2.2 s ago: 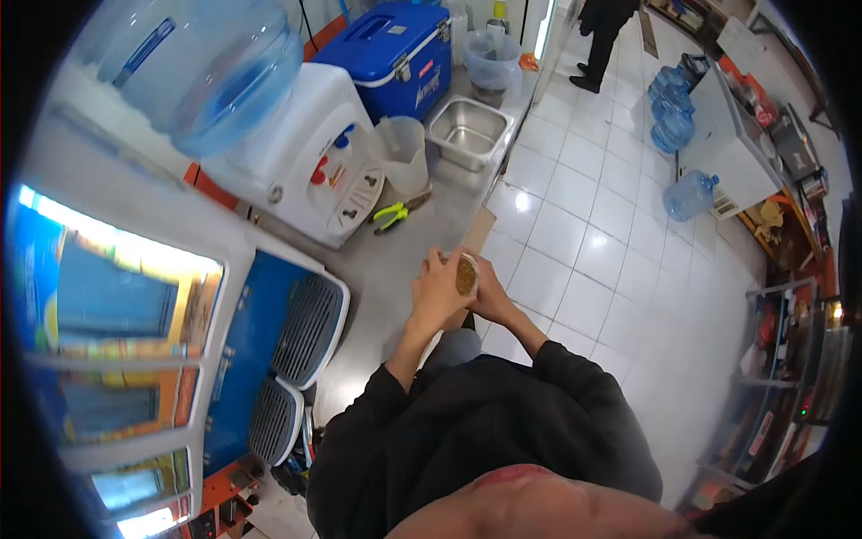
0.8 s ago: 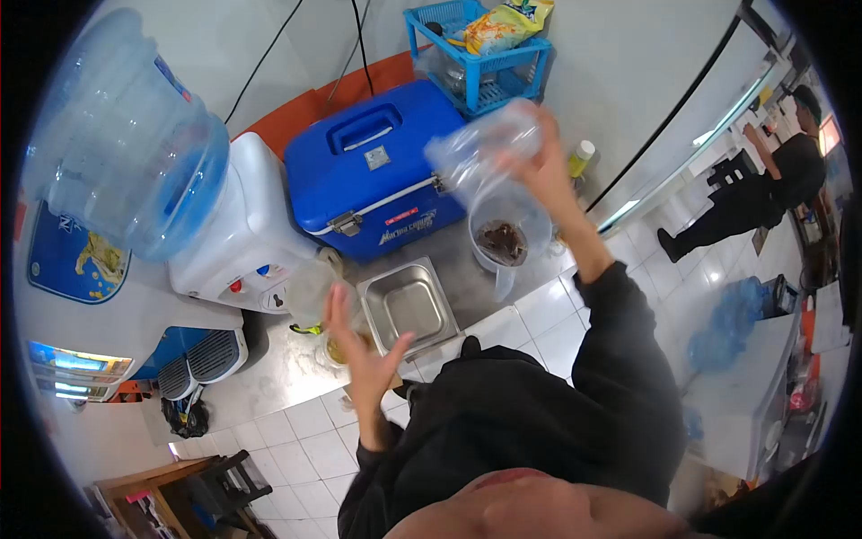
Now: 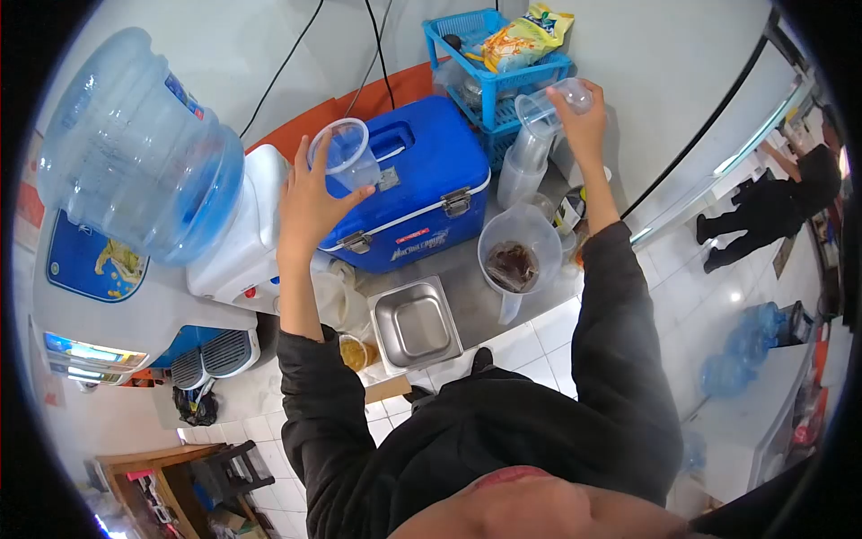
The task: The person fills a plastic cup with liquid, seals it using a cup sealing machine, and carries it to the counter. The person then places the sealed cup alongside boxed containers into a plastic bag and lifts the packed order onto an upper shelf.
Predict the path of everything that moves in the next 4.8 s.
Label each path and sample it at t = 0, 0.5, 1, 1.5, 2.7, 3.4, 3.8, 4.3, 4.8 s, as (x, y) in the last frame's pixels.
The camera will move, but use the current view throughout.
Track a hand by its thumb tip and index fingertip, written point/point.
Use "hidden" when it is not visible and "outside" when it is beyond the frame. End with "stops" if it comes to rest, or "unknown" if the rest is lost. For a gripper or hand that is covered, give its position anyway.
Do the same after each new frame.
clear plastic drink cup: hidden hidden (533, 134) (576, 133) (499, 276) (369, 336) (365, 337) (346, 373) (335, 414)
empty clear plastic cup: (346, 155) (346, 157) (346, 157) (346, 157) (346, 157) (346, 157) (346, 157) (346, 157) (557, 115)
empty clear plastic cup: (554, 105) (488, 201) (404, 250) (426, 139) (421, 143) (421, 143) (484, 105) (504, 156) hidden
left hand: (367, 189)/(329, 127) (489, 268)/(436, 169) (420, 296)/(369, 254) (446, 174)/(413, 157) (488, 334)/(442, 276) (387, 373)/(326, 332) (383, 384)/(319, 345) (339, 414)/(300, 350) (308, 445)/(286, 382)
right hand: (546, 93)/(574, 82) (525, 172)/(505, 160) (520, 136)/(540, 108) (611, 124)/(601, 121) (480, 320)/(496, 259) (514, 172)/(568, 144) (458, 119)/(518, 80) (372, 190)/(396, 109) (562, 119)/(541, 74)

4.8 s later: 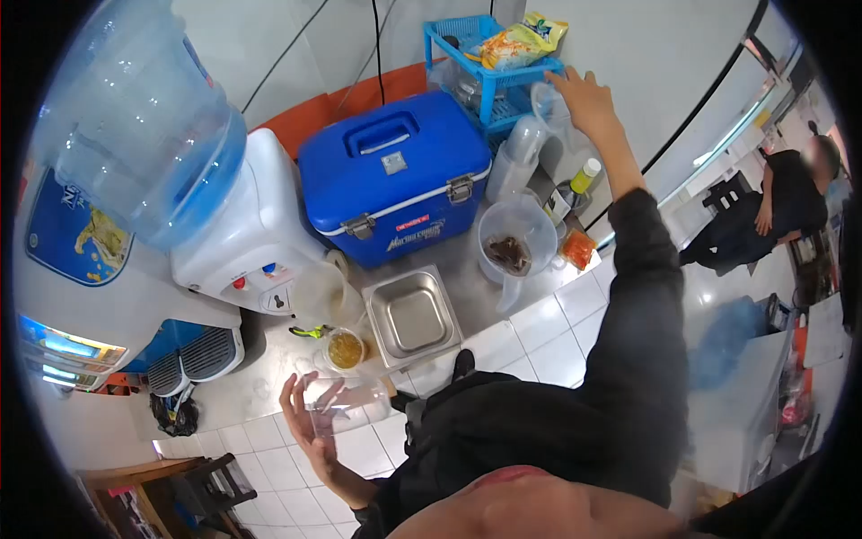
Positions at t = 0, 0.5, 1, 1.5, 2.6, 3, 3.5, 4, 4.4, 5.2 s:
clear plastic cup: (346, 350) (346, 350) (344, 349) (348, 354) (300, 379) (300, 377) (296, 374) (276, 369) (276, 371) (466, 253)
clear plastic drink cup: (347, 403) (280, 463) (287, 413) (301, 393) (285, 397) (285, 394) (281, 394) (275, 394) (282, 391) (324, 376)
empty clear plastic cup: (555, 110) (486, 164) hidden hidden hidden hidden hidden hidden hidden hidden
left hand: (322, 439)/(288, 373) (251, 491)/(231, 443) (301, 426)/(260, 390) (315, 416)/(295, 368) (301, 405)/(266, 373) (300, 405)/(266, 373) (300, 407)/(266, 374) (296, 410)/(262, 374) (302, 410)/(272, 370) (349, 398)/(310, 352)
right hand: (561, 113)/(544, 72) (479, 213)/(471, 192) (354, 378)/(338, 331) (334, 372)/(348, 339) (313, 389)/(276, 368) (312, 387)/(271, 371) (303, 384)/(263, 377) (276, 381)/(246, 390) (274, 384)/(246, 396) (425, 278)/(525, 245)

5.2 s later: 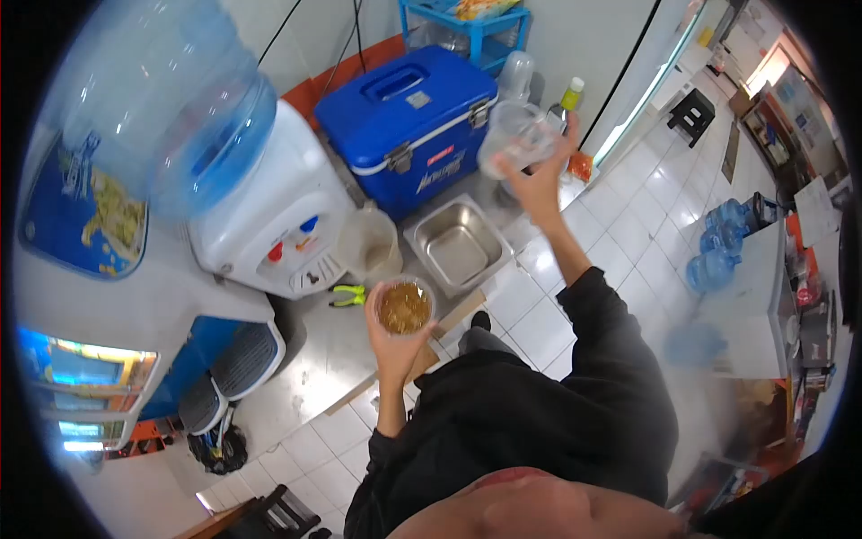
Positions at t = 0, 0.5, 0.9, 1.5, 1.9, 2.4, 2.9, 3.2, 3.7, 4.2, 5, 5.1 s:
clear plastic cup: (520, 137) (542, 91) (535, 108) hidden hidden hidden hidden hidden hidden hidden hidden hidden
clear plastic drink cup: (403, 307) (396, 293) (397, 293) (368, 350) (327, 400) (253, 464) (208, 508) (206, 524) (191, 538) (159, 502) (161, 451) (160, 450)
metal sliding tray of cup sealer: hidden hidden hidden hidden hidden hidden (138, 464) (152, 450) (154, 466) (162, 463) stops
left hand: (435, 322)/(382, 285) (446, 279)/(378, 252) (445, 278)/(377, 251) (403, 337)/(332, 321) (333, 421)/(281, 413) (250, 493)/(216, 483) (197, 515)/(180, 530) (195, 534)/(182, 538) outside (156, 521)/(135, 512) (156, 466)/(136, 463) (156, 468)/(137, 464)
right hand: (498, 157)/(567, 117) (536, 104)/(553, 95) (542, 121)/(543, 113) (540, 106)/(542, 104) (418, 139)/(422, 134) (244, 480)/(227, 471) (173, 460)/(176, 461) (155, 446)/(155, 446) (177, 473)/(176, 470) (185, 494)/(185, 487) (156, 463)/(155, 459) (152, 461)/(151, 458)

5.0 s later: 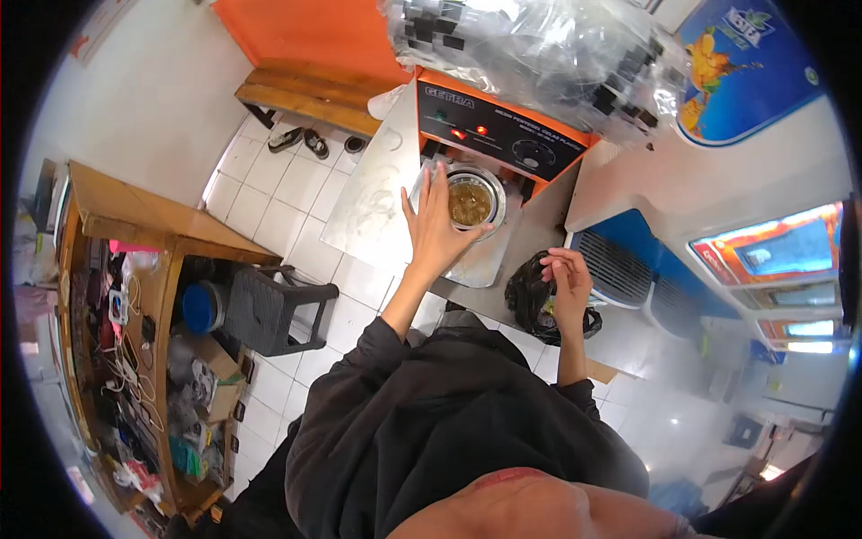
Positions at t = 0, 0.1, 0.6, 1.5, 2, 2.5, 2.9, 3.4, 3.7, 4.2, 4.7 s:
clear plastic drink cup: (469, 203) (471, 201) (471, 201) (471, 201) (471, 201) (471, 201) (473, 169) hidden hidden hidden hidden
metal sliding tray of cup sealer: (474, 226) (474, 226) (457, 219) (457, 217) (442, 216) (468, 213) (477, 180) (499, 157) stops
left hand: (490, 231)/(438, 165) (485, 232)/(429, 165) (412, 267)/(406, 245) (426, 275)/(432, 262) (417, 276)/(425, 269) (427, 274)/(433, 264) (439, 231)/(447, 224) (463, 170)/(467, 159) (460, 173)/(463, 164) (463, 175)/(465, 174) (464, 173)/(465, 162)
right hand: (557, 261)/(552, 251) (554, 250)/(549, 241) (462, 115)/(440, 51) outside (550, 54)/outside (624, 14)/outside outside unknown

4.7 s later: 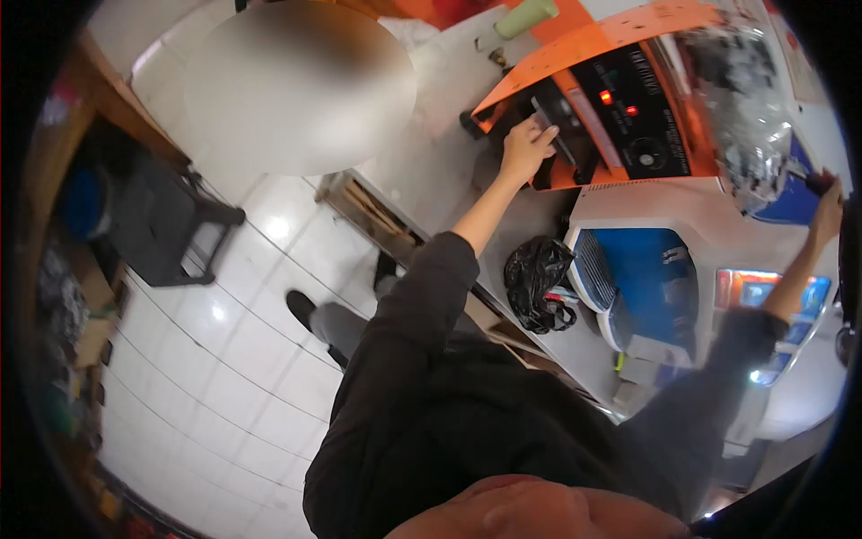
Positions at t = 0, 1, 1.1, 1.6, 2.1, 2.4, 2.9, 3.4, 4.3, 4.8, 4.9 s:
clear plastic drink cup: hidden hidden hidden hidden (583, 134) (560, 160) (564, 162) (667, 129) (221, 340) (169, 411) (160, 427)
metal sliding tray of cup sealer: (552, 131) (496, 144) (495, 145) (502, 129) (512, 147) (492, 174) (491, 189) (534, 168) (555, 132) stops
cup sealer lever with black grip: (816, 182) (741, 256) (736, 259) (820, 180) (811, 129) (811, 129) (811, 129) (811, 129) (811, 129) (811, 129) hidden
left hand: (556, 131)/(551, 121) (552, 131)/(549, 136) (555, 130)/(549, 136) (562, 129)/(557, 138) (539, 166)/(530, 174) (505, 216)/(497, 223) (590, 203)/(609, 133) (607, 177)/(630, 120) (185, 329)/(229, 288) (157, 406)/(195, 359) (154, 418)/(173, 378)

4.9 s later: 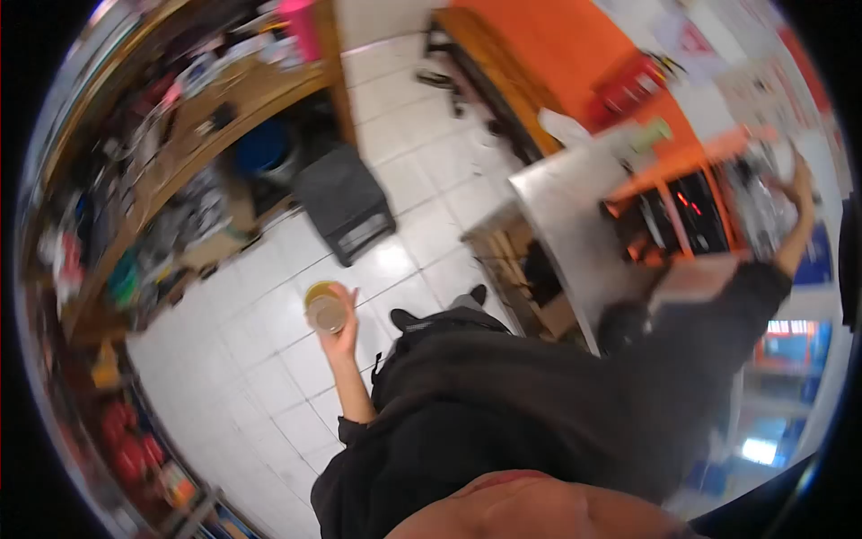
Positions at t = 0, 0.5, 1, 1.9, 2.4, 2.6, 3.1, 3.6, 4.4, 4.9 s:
clear plastic drink cup: (326, 309) (214, 350) (137, 405) (80, 388) (73, 393) (68, 388) (75, 377) (62, 362) (46, 313) (57, 311)
sealed plastic cup of tea: hidden (62, 310) (62, 310) (56, 312) (58, 312) (73, 301) (82, 297) (68, 299) (58, 301) (58, 302)
left hand: (311, 306)/(351, 287) (209, 357)/(225, 331) (149, 418)/(142, 399) (89, 398)/(86, 386) (79, 401)/(79, 392) (73, 395)/(72, 386) (81, 382)/(80, 372) (66, 368)/(68, 358) (48, 319)/(44, 304) (58, 304)/(61, 300)
right hand: (775, 175)/(791, 140) (391, 138)/(386, 124) (90, 345)/(88, 349) (61, 315)/(56, 303) (59, 321)/(57, 309) (73, 304)/(72, 299) (81, 297)/(82, 294) (68, 307)/(72, 298) (59, 303)/(60, 310) (62, 302)/(62, 303)

